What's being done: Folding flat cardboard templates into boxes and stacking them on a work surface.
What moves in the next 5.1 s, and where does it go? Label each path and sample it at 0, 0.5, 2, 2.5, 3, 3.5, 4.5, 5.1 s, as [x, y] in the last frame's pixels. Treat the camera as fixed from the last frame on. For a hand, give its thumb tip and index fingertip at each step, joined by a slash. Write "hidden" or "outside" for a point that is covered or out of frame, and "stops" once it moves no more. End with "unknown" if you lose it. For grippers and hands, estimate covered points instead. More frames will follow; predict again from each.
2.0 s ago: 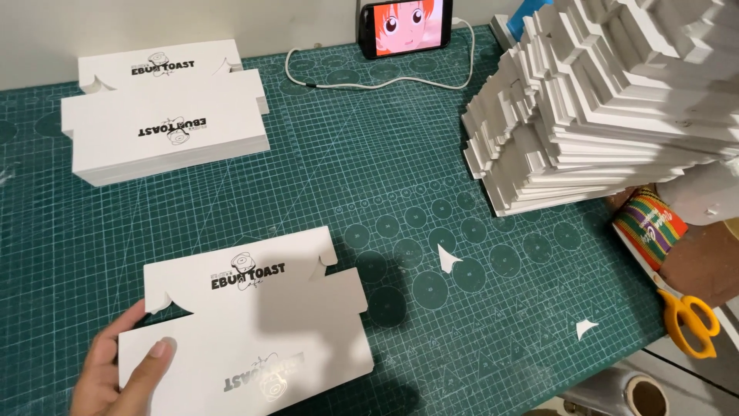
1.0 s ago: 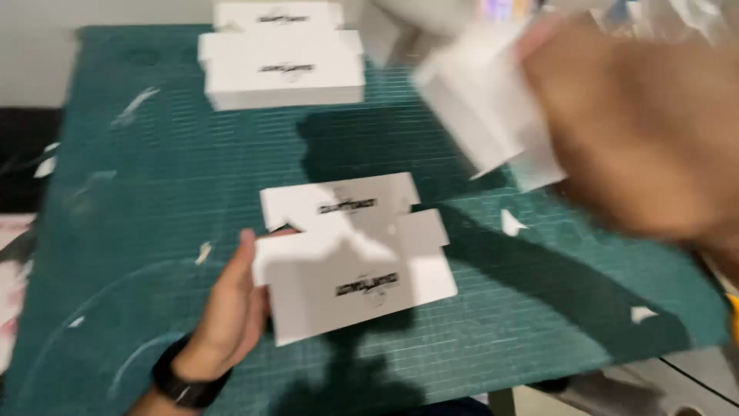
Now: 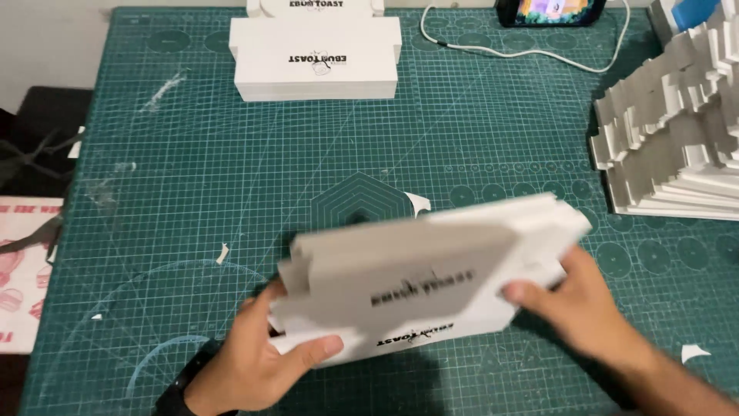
stack of white printed box templates: [427, 281] [436, 331] [429, 234] [475, 244] [430, 264] [456, 258] [430, 255] [419, 239]
left hand: [336, 342]/[328, 284] [320, 332]/[333, 325] [310, 318]/[248, 208] [421, 242]/[437, 219] [409, 184]/[420, 174] [443, 336]/[427, 176] [329, 275]/[295, 218] [298, 271]/[301, 207]
right hand: [507, 291]/[519, 233] [576, 360]/[553, 343] [509, 279]/[533, 239] [507, 293]/[571, 276] [462, 365]/[467, 339] [445, 335]/[471, 295] [531, 272]/[578, 205] [529, 238]/[564, 189]

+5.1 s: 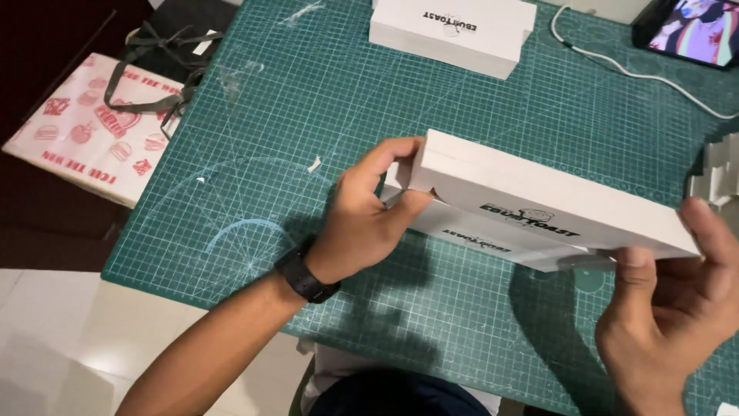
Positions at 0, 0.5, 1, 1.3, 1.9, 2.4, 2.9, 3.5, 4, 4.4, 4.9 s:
stack of white printed box templates: [531, 208] [535, 224] [539, 217] [539, 215] [533, 213] outside outside outside outside outside outside
left hand: [426, 193]/[431, 144] [455, 247]/[458, 102] [432, 178]/[427, 127] [433, 186]/[438, 135] [454, 131]/[459, 124] [372, 336]/[357, 373] [327, 397]/[347, 385] [307, 396]/[314, 367] outside outside outside
right hand: [636, 244]/[692, 207] [640, 256]/[680, 217] [640, 258]/[707, 214] [642, 263]/[703, 209] [643, 253]/[666, 215] outside outside outside outside outside outside

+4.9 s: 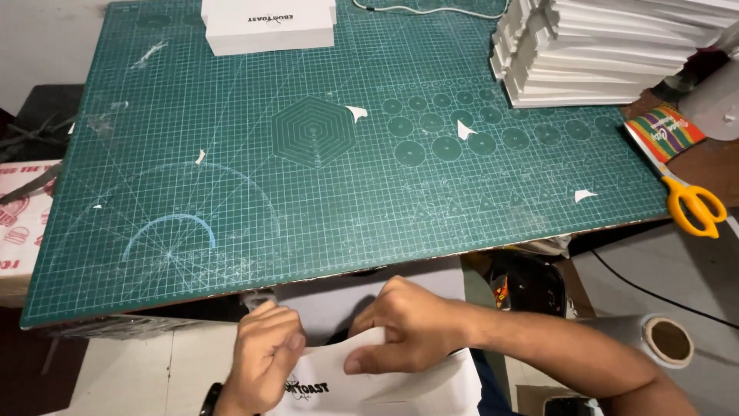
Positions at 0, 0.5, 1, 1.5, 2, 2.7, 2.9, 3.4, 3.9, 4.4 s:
stack of white printed box templates: [375, 384] [382, 393] [356, 404] [342, 404] [352, 396] [363, 387] [365, 385] [362, 381] stops
left hand: [299, 332]/[288, 360] [331, 324]/[319, 356] [273, 367]/[300, 367] [260, 368]/[301, 367] [270, 367]/[305, 365] [277, 361]/[309, 356] [277, 358]/[308, 357] [276, 356]/[308, 358] [282, 361]/[326, 331] [278, 366]/[324, 332]
right hand: [349, 368]/[359, 352] [334, 350]/[349, 336] [398, 395]/[338, 342] [376, 393]/[334, 353] [393, 379]/[380, 350] [401, 375]/[391, 339] [403, 373]/[392, 338] [390, 363]/[378, 324] [400, 379]/[386, 335] [399, 376]/[386, 337]

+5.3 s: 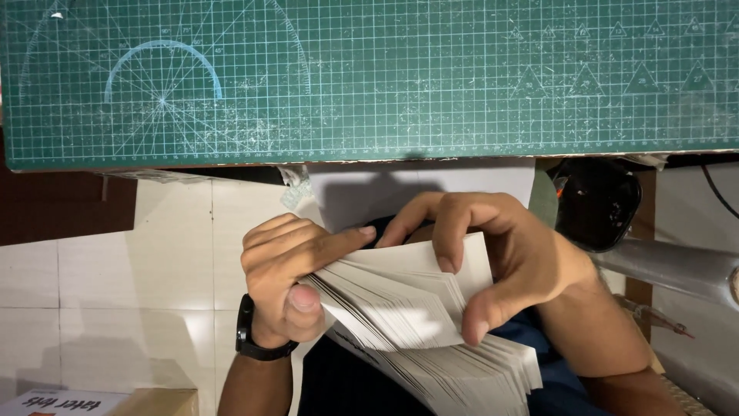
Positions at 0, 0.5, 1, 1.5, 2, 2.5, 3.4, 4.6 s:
stack of white printed box templates: [413, 321] [428, 324] [415, 342] [415, 339] [414, 339] [418, 339] stops
left hand: [302, 294]/[368, 238] [315, 337]/[384, 242] [315, 371]/[377, 256] [308, 355]/[374, 257] [318, 363]/[380, 256] [320, 362]/[380, 255] [318, 353]/[381, 251] [327, 352]/[383, 251]
right hand: [472, 333]/[455, 270] [494, 374]/[469, 273] [471, 363]/[464, 282] [459, 321]/[437, 271] [467, 360]/[457, 280] [474, 355]/[453, 287] [460, 322]/[446, 291] [451, 345]/[443, 290]

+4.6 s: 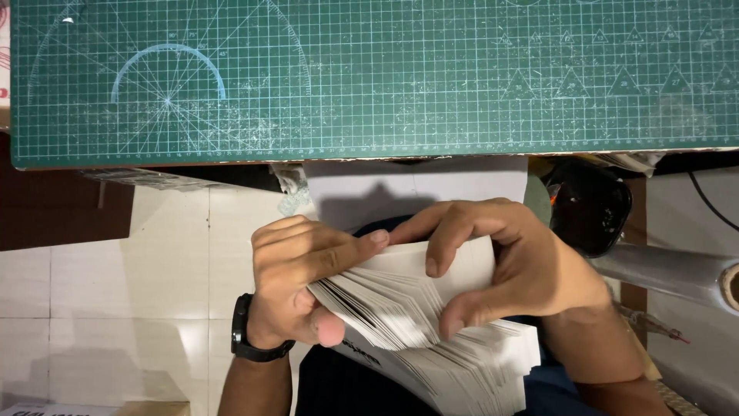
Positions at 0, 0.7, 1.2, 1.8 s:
right hand: [447, 328]/[439, 275] [442, 329]/[437, 274] [437, 286]/[443, 240] [432, 342]/[438, 272]

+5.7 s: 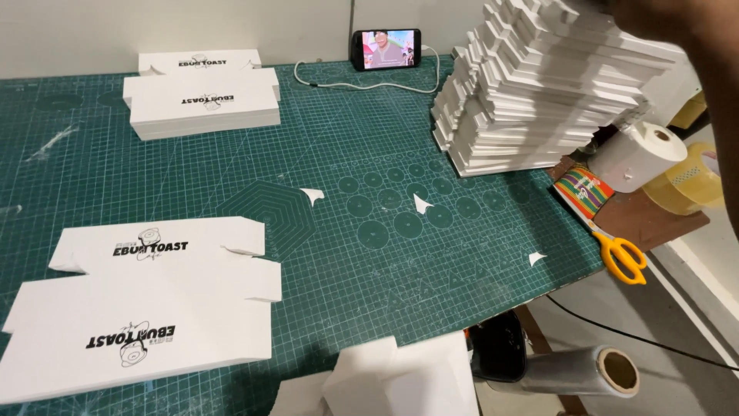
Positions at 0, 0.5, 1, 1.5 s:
thin bunch of white printed box templates: hidden hidden [291, 368] [332, 401]
bunch of white printed box templates: hidden hidden [430, 336] [465, 330]

